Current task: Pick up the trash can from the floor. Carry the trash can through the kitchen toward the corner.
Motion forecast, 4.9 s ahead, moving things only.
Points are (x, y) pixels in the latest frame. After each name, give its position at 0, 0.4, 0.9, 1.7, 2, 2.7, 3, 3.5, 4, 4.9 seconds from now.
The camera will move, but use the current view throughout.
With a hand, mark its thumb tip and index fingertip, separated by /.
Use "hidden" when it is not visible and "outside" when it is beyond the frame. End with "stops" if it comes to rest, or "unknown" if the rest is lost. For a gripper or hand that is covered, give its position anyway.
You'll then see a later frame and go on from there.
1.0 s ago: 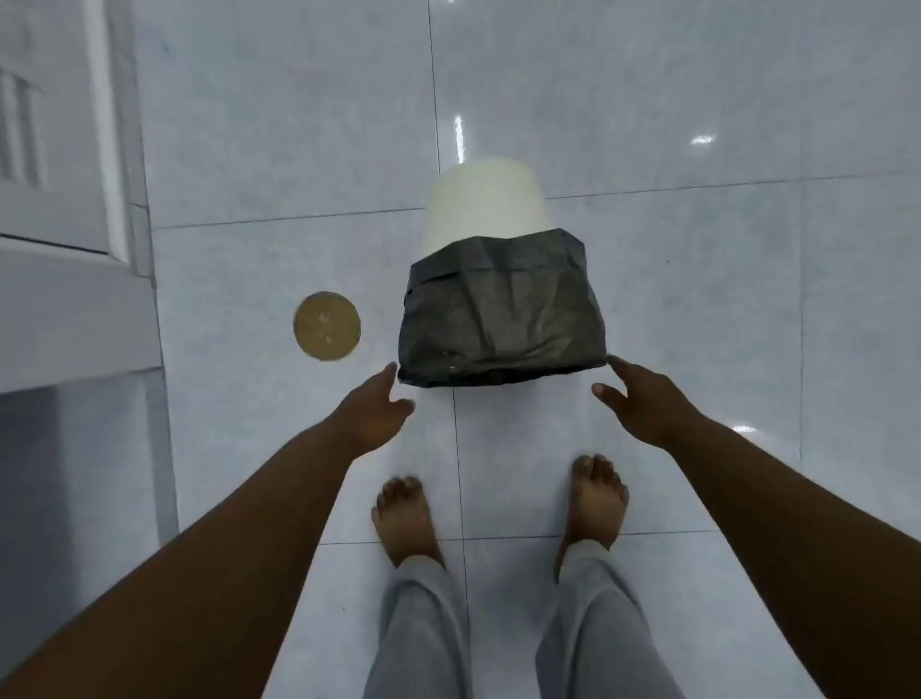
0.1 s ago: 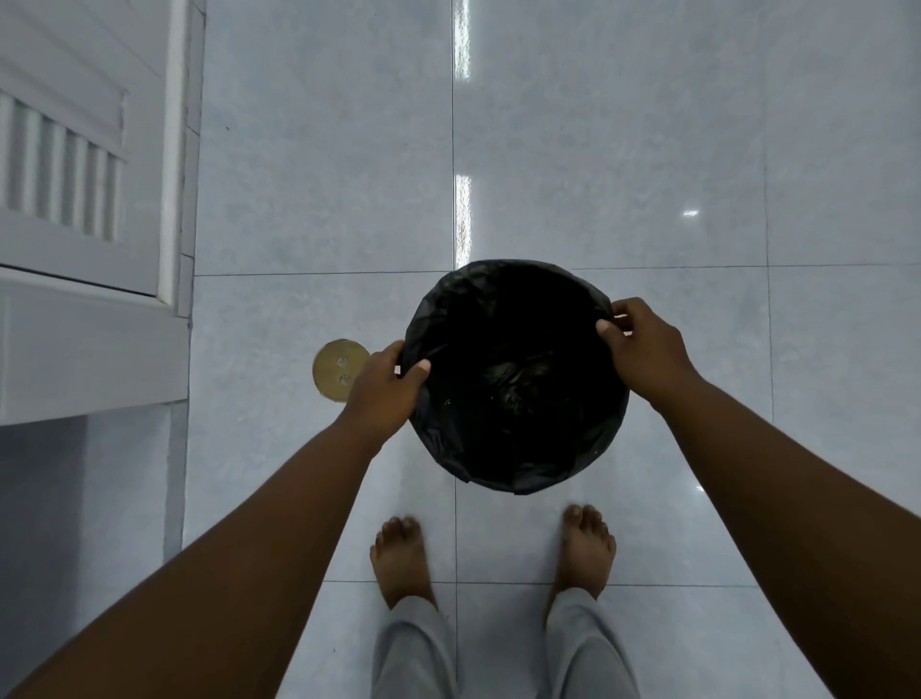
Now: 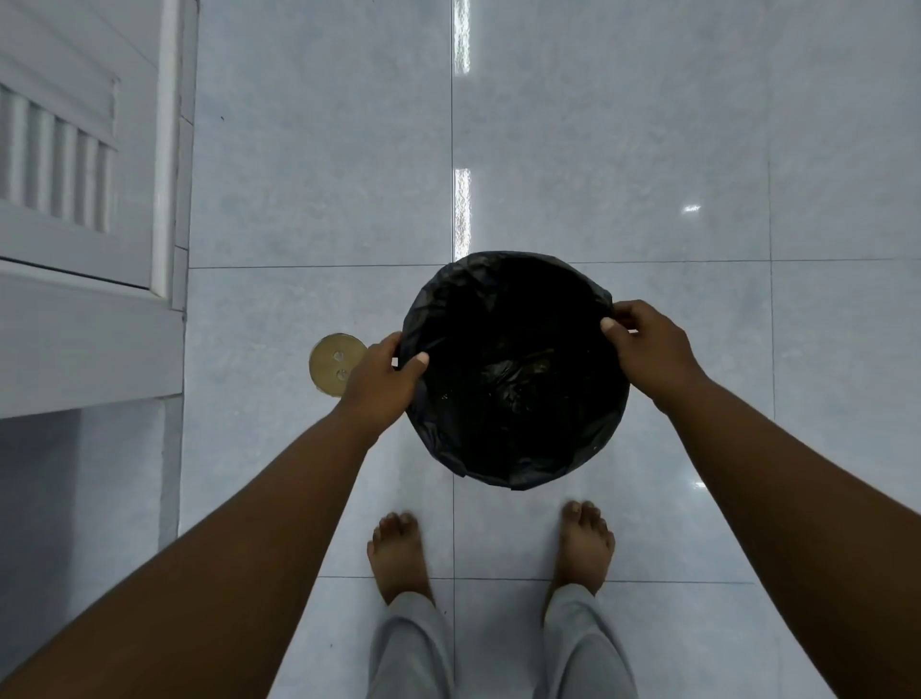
white trash can with black liner: (515, 369) (515, 369) (540, 285) hidden hidden hidden hidden hidden hidden hidden
left hand: (424, 350)/(421, 334) (449, 392)/(440, 354) (362, 261)/(336, 196) unknown
right hand: (603, 318)/(605, 312) (581, 404)/(584, 375) (762, 309)/(747, 238) unknown

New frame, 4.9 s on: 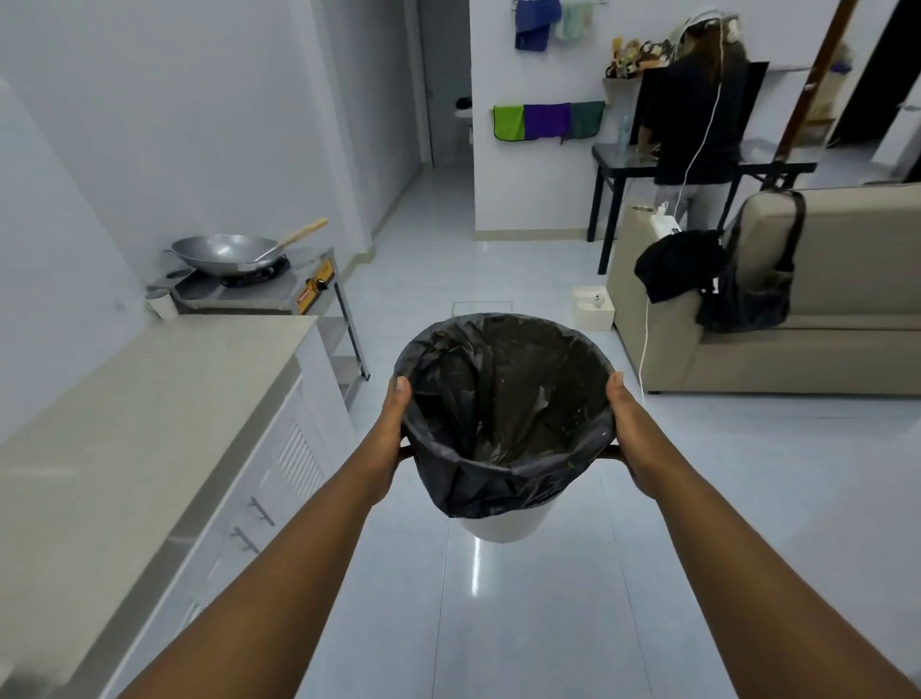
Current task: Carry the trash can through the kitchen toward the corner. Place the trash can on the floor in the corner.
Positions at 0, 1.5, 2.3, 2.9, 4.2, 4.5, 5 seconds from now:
white trash can with black liner: (504, 421) (493, 205) (467, 166) (442, 164) (355, 235) (364, 277) (373, 301)
left hand: (403, 373)/(420, 375) (452, 174)/(458, 190) (435, 139)/(440, 158) (416, 143)/(418, 158) (337, 224)/(339, 239) (348, 272)/(352, 284) (357, 295)/(360, 308)
right hand: (614, 367)/(587, 373) (535, 174)/(529, 183) (495, 138)/(492, 152) (462, 137)/(457, 151) (354, 212)/(353, 223) (362, 257)/(362, 266) (373, 284)/(373, 292)

